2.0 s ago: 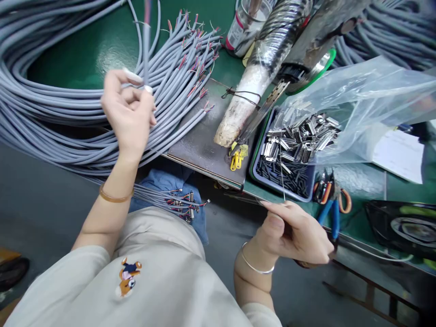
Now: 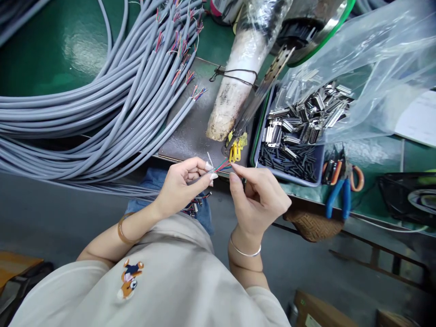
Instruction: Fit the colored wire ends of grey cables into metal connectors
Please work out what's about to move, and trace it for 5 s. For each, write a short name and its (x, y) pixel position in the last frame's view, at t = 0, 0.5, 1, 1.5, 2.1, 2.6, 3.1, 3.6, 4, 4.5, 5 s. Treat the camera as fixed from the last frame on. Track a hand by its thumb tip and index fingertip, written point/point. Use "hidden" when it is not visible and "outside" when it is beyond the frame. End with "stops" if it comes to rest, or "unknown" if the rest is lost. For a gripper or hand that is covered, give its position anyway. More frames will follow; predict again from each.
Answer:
grey cable with colored wire ends: (210, 173) (211, 173) (212, 175) (211, 175) (214, 177) (211, 174) (208, 178) (213, 177) (202, 176) (195, 191) (180, 167)
left hand: (227, 180)/(212, 175) (228, 177)/(211, 176) (231, 181)/(213, 177) (223, 172)/(213, 181) (229, 177)/(214, 182) (230, 184)/(213, 176) (224, 184)/(214, 180) (231, 186)/(214, 178) (226, 179)/(207, 180) (215, 197)/(203, 196) (193, 155)/(179, 167)
right hand: (230, 174)/(229, 164) (238, 170)/(233, 167) (229, 171)/(225, 170) (223, 179)/(220, 181) (223, 175)/(224, 176) (225, 174)/(224, 179) (223, 173)/(223, 175) (222, 175)/(222, 180) (221, 180)/(219, 187) (261, 175)/(259, 174) unknown

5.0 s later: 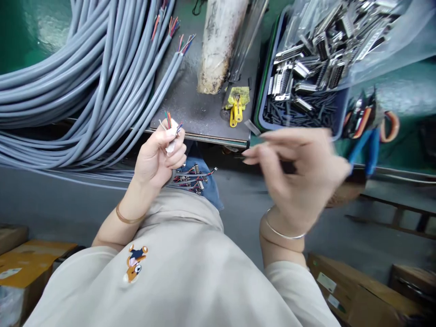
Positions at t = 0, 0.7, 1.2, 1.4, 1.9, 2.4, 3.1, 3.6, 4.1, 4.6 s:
grey cable with colored wire ends: (170, 136) (186, 130) (183, 134) (200, 141) (198, 132) (197, 129) (196, 125) (196, 122) stops
metal multi-pin connector: hidden hidden (334, 140) (244, 152) (222, 137) (224, 124) (226, 117) (228, 116) (224, 117) (224, 111)
thin silver solder wire: hidden (289, 91) (292, 105) (252, 98) (253, 96) (253, 94) hidden hidden hidden hidden
left hand: (183, 120)/(170, 138) (199, 134)/(190, 134) (194, 137)/(187, 138) (215, 145)/(204, 149) (216, 134)/(203, 140) (218, 125)/(205, 133) (220, 115)/(206, 127) (224, 112)/(206, 124) (222, 115)/(206, 126) (216, 112)/(210, 121)

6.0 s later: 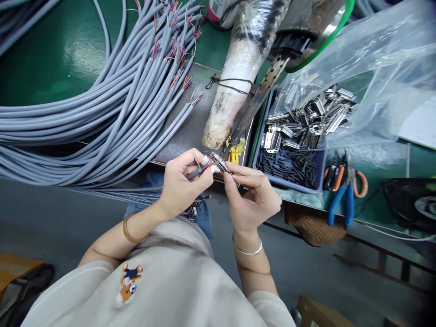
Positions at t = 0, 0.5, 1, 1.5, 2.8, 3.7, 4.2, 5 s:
grey cable with colored wire ends: (198, 172) (198, 170) (201, 167) (200, 172) (204, 187) (207, 180) (208, 186) (210, 192)
metal multi-pin connector: (221, 164) (219, 163) (223, 161) (224, 164) (222, 187) (224, 185) (227, 187) (227, 197)
thin silver solder wire: hidden hidden hidden hidden (255, 173) (249, 170) (255, 165) (247, 163)
left hand: (217, 168)/(207, 173) (213, 166)/(207, 173) (216, 162)/(211, 170) (216, 172)/(210, 176) (215, 196)/(217, 184) (215, 186)/(214, 179) (224, 191)/(218, 186) (218, 203)/(219, 201)
right hand: (223, 175)/(227, 179) (222, 173)/(226, 178) (222, 168)/(226, 171) (223, 177)/(227, 182) (225, 195)/(220, 180) (223, 196)/(225, 173) (237, 192)/(232, 178) (231, 189)/(223, 181)

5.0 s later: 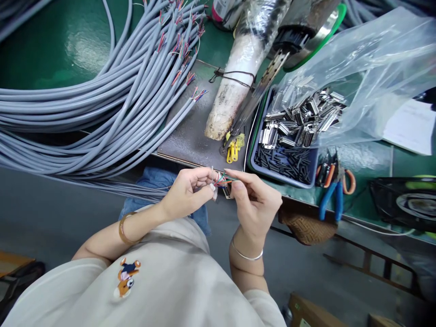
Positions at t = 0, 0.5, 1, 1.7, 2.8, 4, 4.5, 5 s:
grey cable with colored wire ends: (211, 182) (210, 183) (205, 181) (202, 182) (204, 172) (202, 160) (203, 157) (203, 156)
metal multi-pin connector: (227, 186) (226, 185) (227, 176) (221, 177) (223, 172) (224, 153) stops
thin silver solder wire: (247, 154) (251, 159) (252, 168) (250, 162) (268, 164) hidden hidden hidden
left hand: (218, 192)/(220, 190) (218, 191)/(222, 187) (216, 191)/(212, 185) (210, 189)/(204, 188) (224, 177)/(206, 175) (222, 159)/(210, 162) (223, 156)/(210, 160) (226, 155)/(209, 160)
right hand: (231, 179)/(223, 173) (230, 183)/(224, 176) (232, 198)/(221, 187) (209, 190)/(212, 185) (295, 194)/(316, 187) (226, 166)/(229, 169) (227, 164)/(229, 166) (226, 163)/(229, 165)

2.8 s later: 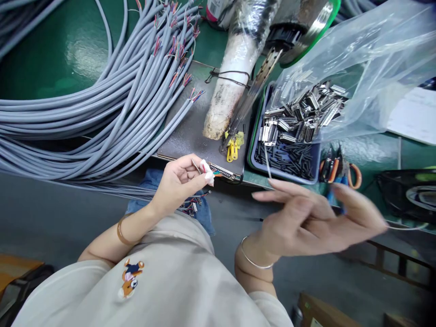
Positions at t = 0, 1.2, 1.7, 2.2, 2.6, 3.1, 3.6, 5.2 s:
grey cable with colored wire ends: (203, 173) (202, 160) (202, 157) (202, 157) (202, 155) (201, 154) (201, 158) (201, 162)
metal multi-pin connector: (222, 172) (223, 153) (222, 150) (224, 150) (221, 150) (222, 147) (222, 150) (223, 151)
left hand: (223, 176)/(206, 175) (221, 159)/(209, 162) (222, 156)/(209, 160) (225, 154)/(208, 160) (219, 155)/(207, 158) (219, 153)/(207, 157) (216, 156)/(207, 161) (217, 160)/(208, 162)
right hand: (295, 191)/(316, 183) (226, 166)/(228, 168) (226, 163)/(228, 166) (225, 162)/(228, 164) (224, 161)/(227, 165) (224, 159)/(226, 160) (223, 159)/(228, 165) unknown

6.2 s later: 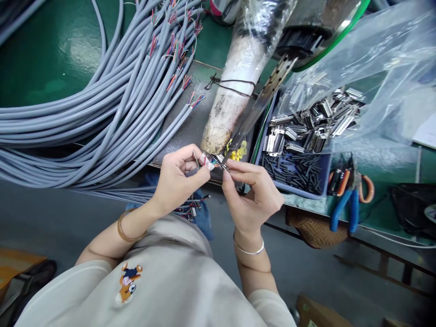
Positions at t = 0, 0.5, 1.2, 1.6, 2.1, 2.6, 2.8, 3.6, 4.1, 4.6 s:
grey cable with colored wire ends: (200, 168) (198, 169) (197, 171) (196, 176) (199, 173) (199, 172) (200, 171) (199, 171) (200, 178) (203, 201)
metal multi-pin connector: (220, 163) (220, 163) (219, 163) (221, 166) (222, 167) (224, 163) (225, 163) (221, 166) (221, 180) (228, 200)
thin silver solder wire: hidden hidden hidden hidden hidden hidden hidden hidden (260, 170) (248, 172)
left hand: (218, 168)/(203, 169) (213, 168)/(202, 170) (213, 171)/(203, 174) (214, 174)/(205, 178) (215, 173)/(208, 178) (217, 171)/(210, 176) (218, 171)/(208, 175) (214, 173)/(208, 177) (217, 189)/(202, 184) (224, 215)/(209, 200)
right hand: (223, 173)/(226, 179) (223, 172)/(226, 178) (228, 176)/(229, 178) (250, 183)/(259, 180) (226, 179)/(229, 185) (226, 173)/(228, 178) (225, 175)/(228, 181) (224, 179)/(226, 188) (251, 213)/(253, 224) (228, 197)/(234, 202)

